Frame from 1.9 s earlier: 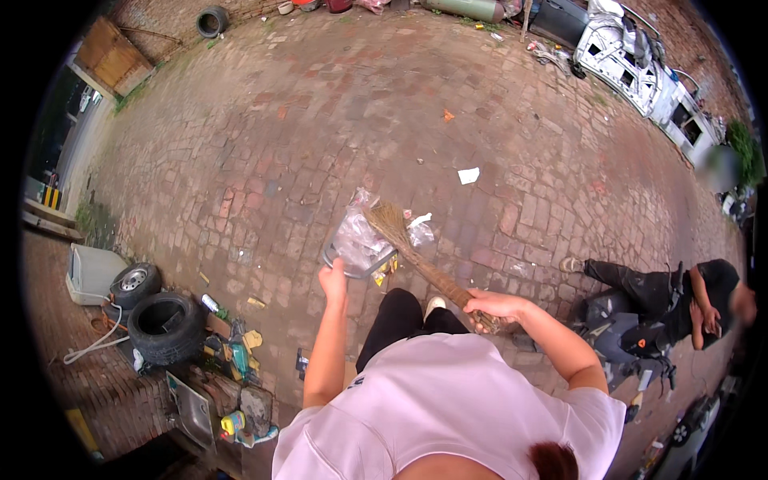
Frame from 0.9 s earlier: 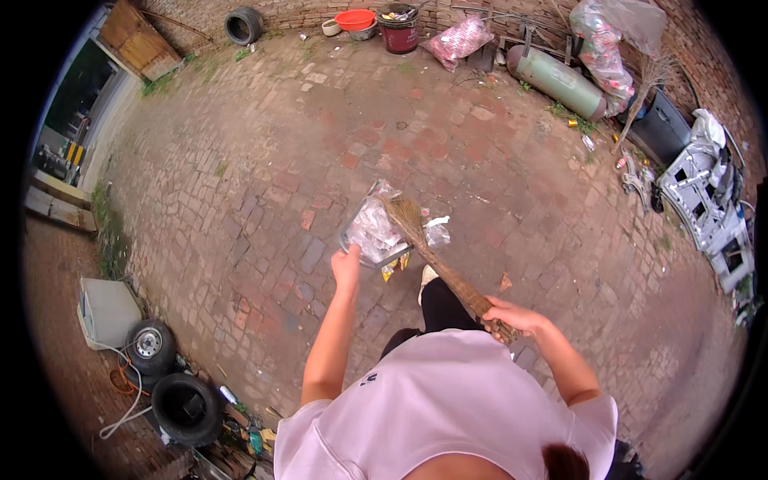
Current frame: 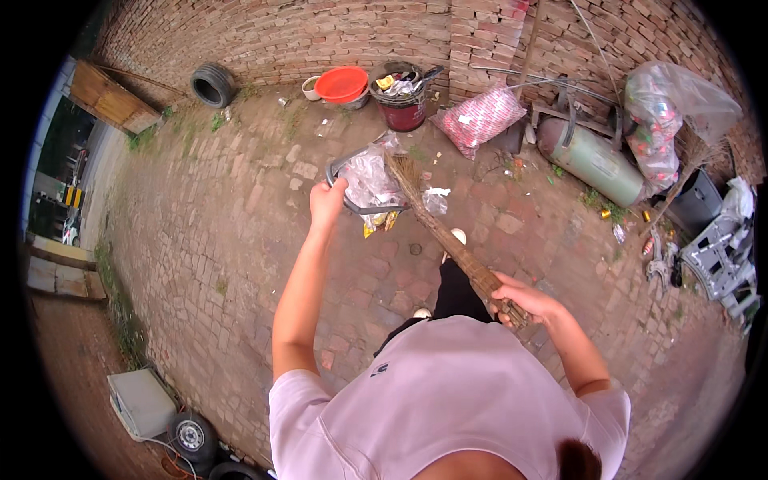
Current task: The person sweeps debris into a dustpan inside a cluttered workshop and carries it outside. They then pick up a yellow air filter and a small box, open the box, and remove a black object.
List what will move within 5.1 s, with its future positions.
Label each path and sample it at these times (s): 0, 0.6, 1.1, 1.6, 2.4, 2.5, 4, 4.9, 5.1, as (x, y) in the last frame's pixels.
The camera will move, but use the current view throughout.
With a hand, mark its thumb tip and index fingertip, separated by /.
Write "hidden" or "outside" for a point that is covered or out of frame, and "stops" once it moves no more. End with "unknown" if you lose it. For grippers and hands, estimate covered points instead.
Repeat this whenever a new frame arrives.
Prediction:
straw broom: (446, 238) (429, 68) (443, 78) (455, 68) (428, 66) (426, 66) (439, 64) (438, 58) (431, 51)
metal dustpan with loop handle: (366, 181) (372, 13) (391, 59) (381, 48) (383, 21) (385, 21) (388, 25) (362, 18) (345, 36)
bunch of plastic and paper trash: (372, 175) (356, 45) (400, 92) (398, 91) (406, 69) (408, 72) (412, 67) (401, 78) (401, 78)
yellow wrapper: (370, 228) (337, 80) (373, 132) stops
left hand: (343, 182)/(344, 190) (400, 28)/(385, 30) (441, 106)/(435, 106) (445, 103)/(440, 100) (418, 39)/(402, 41) (416, 37)/(401, 40) (426, 36)/(412, 41) (402, 12)/(387, 19) (364, 15)/(347, 28)
right hand: (496, 294)/(484, 282) (467, 97)/(458, 94) (474, 102)/(470, 107) (501, 93)/(496, 101) (486, 90)/(473, 88) (480, 89)/(469, 88) (494, 70)/(488, 76) (469, 58)/(463, 65) (466, 49)/(460, 56)

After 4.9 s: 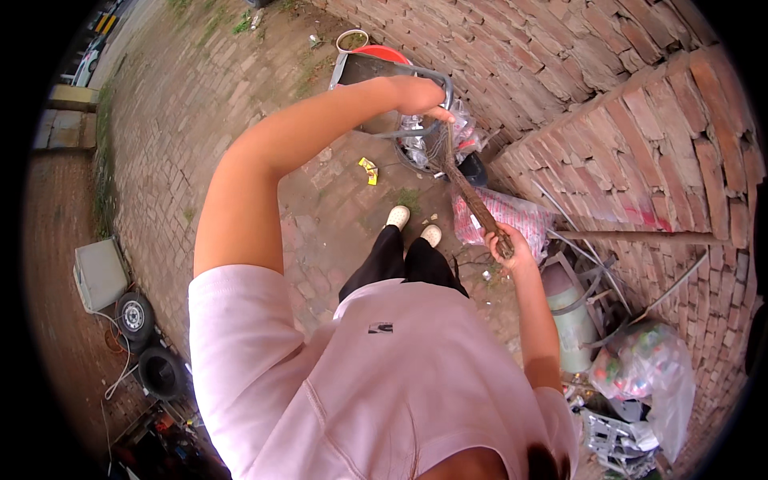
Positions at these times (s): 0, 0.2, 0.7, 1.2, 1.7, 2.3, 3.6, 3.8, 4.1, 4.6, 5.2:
straw broom: (466, 190) (460, 182) (467, 197) (363, 181) (349, 198) (350, 196) (485, 217) (471, 212) (349, 239) (222, 346) (213, 410)
metal dustpan with loop handle: (378, 96) (333, 125) (300, 211) (320, 198) (312, 188) (255, 151) (286, 174) (266, 251) (294, 357) (355, 420) (344, 415)
yellow wrapper: (368, 170) (368, 170) (368, 170) (368, 170) (334, 174) (306, 139) (428, 117) (428, 117) (428, 117) hidden hidden
left hand: (449, 124)/(424, 107) (382, 92)/(351, 95) (291, 173)/(284, 188) (339, 199)/(332, 205) (330, 198)/(325, 204) (286, 192)/(265, 189) (259, 150)/(257, 172) (237, 258)/(248, 270) (290, 363)/(304, 364) (355, 424)/(363, 417) (369, 434)/(367, 429)
right hand: (499, 223)/(485, 225) (501, 220)/(487, 220) (539, 273)/(524, 256) (375, 197)/(375, 198) (369, 226)/(369, 223) (408, 277)/(408, 251) (531, 289)/(518, 278) (529, 256)/(509, 258) (380, 232)/(369, 236) (206, 342)/(212, 339) (205, 406)/(212, 406)

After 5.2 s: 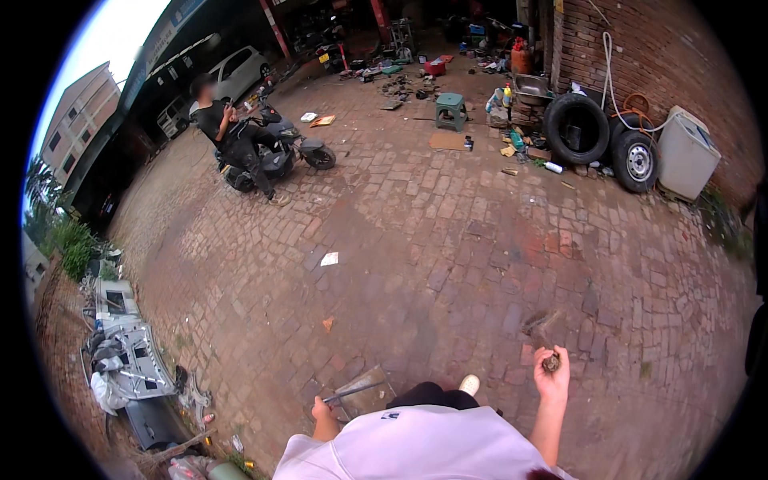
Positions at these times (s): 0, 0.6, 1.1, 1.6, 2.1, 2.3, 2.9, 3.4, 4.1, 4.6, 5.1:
straw broom: (542, 338) (529, 255) (537, 222) (483, 157) (461, 138) (457, 137) (459, 132) (452, 131) (446, 134) (418, 146) (418, 146)
metal dustpan with loop handle: (360, 395) (388, 313) (382, 210) (387, 169) (390, 132) (392, 119) (406, 105) (411, 112) (401, 109) (401, 109) hidden
left hand: (317, 395)/(324, 400) (352, 300)/(360, 303) (352, 209)/(355, 212) (359, 159)/(360, 161) (378, 120)/(379, 125) (382, 109)/(382, 115) (408, 97)/(405, 104) (410, 108)/(409, 115) (373, 125)/(374, 130) (339, 135)/(341, 137) (325, 120)/(326, 121)
right hand: (559, 346)/(546, 348) (539, 190)/(527, 197) (517, 145)/(514, 149) (471, 87)/(466, 93) (445, 71)/(443, 76) (440, 71)/(438, 76) (435, 77)/(439, 82) (426, 86)/(429, 88) (418, 102)/(419, 103) (407, 92)/(408, 91) (378, 88)/(378, 87)

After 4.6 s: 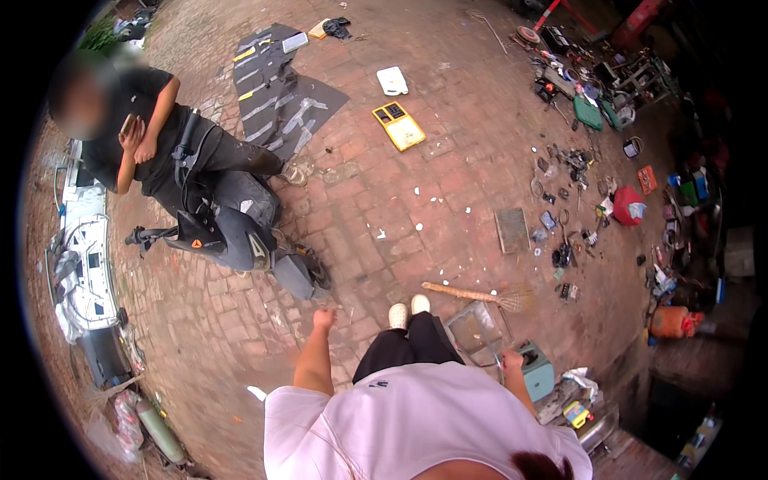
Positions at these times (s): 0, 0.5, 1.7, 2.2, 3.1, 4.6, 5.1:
yellow pleated air filter: (319, 29) (319, 29) (319, 29) (319, 29) (319, 29) (308, 7) (328, 15)
white pleated cabin filter: (294, 42) (294, 42) (294, 42) (294, 42) (294, 42) (299, 21) (336, 17)
left hand: (333, 310)/(335, 313) (334, 253)/(333, 257) (280, 67)/(278, 72) (275, 70)/(273, 71) (302, 55)/(303, 58) (294, 34)/(296, 35) (309, 32)/(312, 34)
right hand: (502, 350)/(502, 355) (494, 262)/(495, 266) (421, 66)/(421, 67) outside (329, 48)/(330, 49) (317, 10)/(317, 14) (362, 31)/(366, 33)

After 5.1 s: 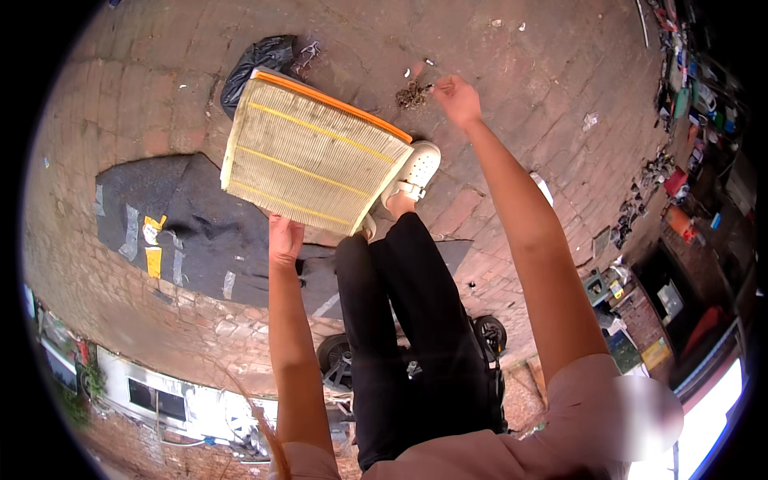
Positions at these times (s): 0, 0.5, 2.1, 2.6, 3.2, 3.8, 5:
yellow pleated air filter: (312, 154) (305, 157) (579, 303) (563, 275) (578, 265) (578, 265) hidden
white pleated cabin filter: (294, 80) (305, 104) (583, 275) (564, 248) (573, 247) hidden hidden
small metal bit: (428, 61) (429, 64) (532, 294) (542, 287) (553, 277) (647, 304) (738, 245)
left hand: (290, 206)/(290, 191) (265, 203)/(274, 192) (564, 261)/(559, 254) (556, 241)/(552, 232) (585, 163)/(584, 150) (669, 207)/(665, 204) (736, 238)/(734, 237)
right hand: (434, 90)/(442, 86) (427, 64)/(438, 59) (530, 290)/(526, 288) (510, 261)/(508, 260) (551, 276)/(547, 275) (642, 304)/(640, 299) (733, 242)/(732, 242)

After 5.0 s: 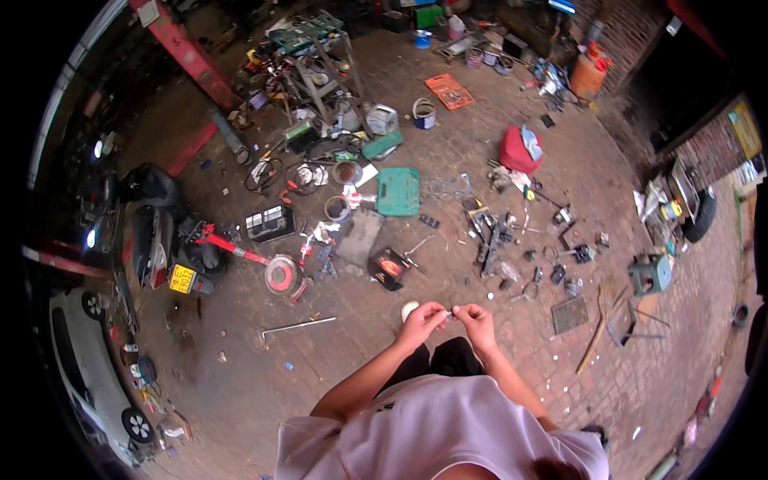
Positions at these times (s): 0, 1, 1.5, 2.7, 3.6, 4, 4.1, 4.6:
small metal bit: (450, 313) (468, 186) (454, 99) hidden (443, 115) stops
small chrome socket: hidden hidden (485, 143) (485, 143) (490, 160) (493, 163) (495, 164) (502, 168)
left hand: (443, 313)/(445, 314) (465, 192)/(462, 186) (451, 103)/(448, 100) (423, 80)/(423, 82) (441, 113)/(441, 115) stops
right hand: (457, 310)/(456, 315) (475, 181)/(474, 187) (462, 93)/(458, 98) (441, 81)/(441, 81) (482, 161)/(482, 164) (489, 162)/(487, 165) (492, 162)/(489, 166) (497, 167)/(497, 171)

